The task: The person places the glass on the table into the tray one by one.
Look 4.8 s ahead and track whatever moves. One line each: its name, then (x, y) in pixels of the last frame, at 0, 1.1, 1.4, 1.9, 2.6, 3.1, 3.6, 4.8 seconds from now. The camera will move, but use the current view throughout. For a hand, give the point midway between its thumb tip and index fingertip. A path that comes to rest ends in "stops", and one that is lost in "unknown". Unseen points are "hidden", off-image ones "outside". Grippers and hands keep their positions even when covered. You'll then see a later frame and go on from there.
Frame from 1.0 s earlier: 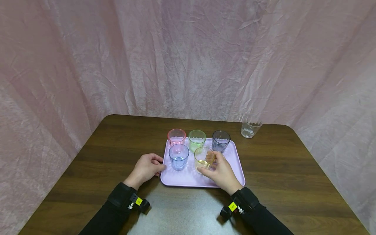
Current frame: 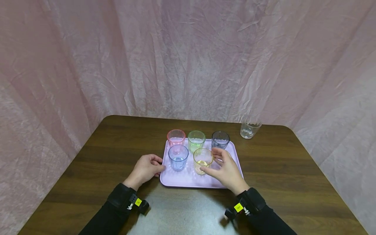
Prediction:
right hand: (205, 158) (221, 153) (227, 151) (235, 149) (246, 147) (250, 145) (252, 141) (253, 133)

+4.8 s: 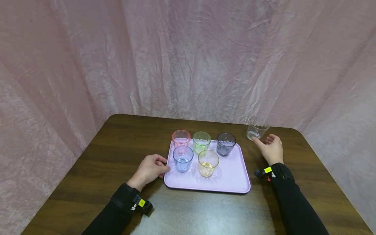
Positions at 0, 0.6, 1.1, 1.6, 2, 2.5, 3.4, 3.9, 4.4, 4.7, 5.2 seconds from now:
right hand: (260, 136) (259, 132) (255, 129) (256, 129) (254, 129) (254, 129) (257, 129) stops

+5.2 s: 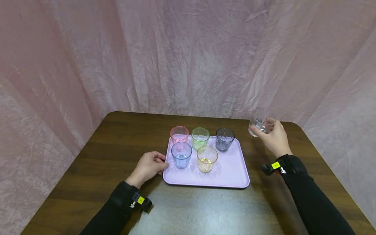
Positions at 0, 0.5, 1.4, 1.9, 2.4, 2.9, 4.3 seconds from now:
clear colorless glass: (261, 123) (260, 127) (255, 132) (253, 136) (249, 142) (244, 148) (233, 163)
right hand: (258, 123) (257, 126) (250, 132) (248, 137) (244, 143) (239, 150) (228, 162)

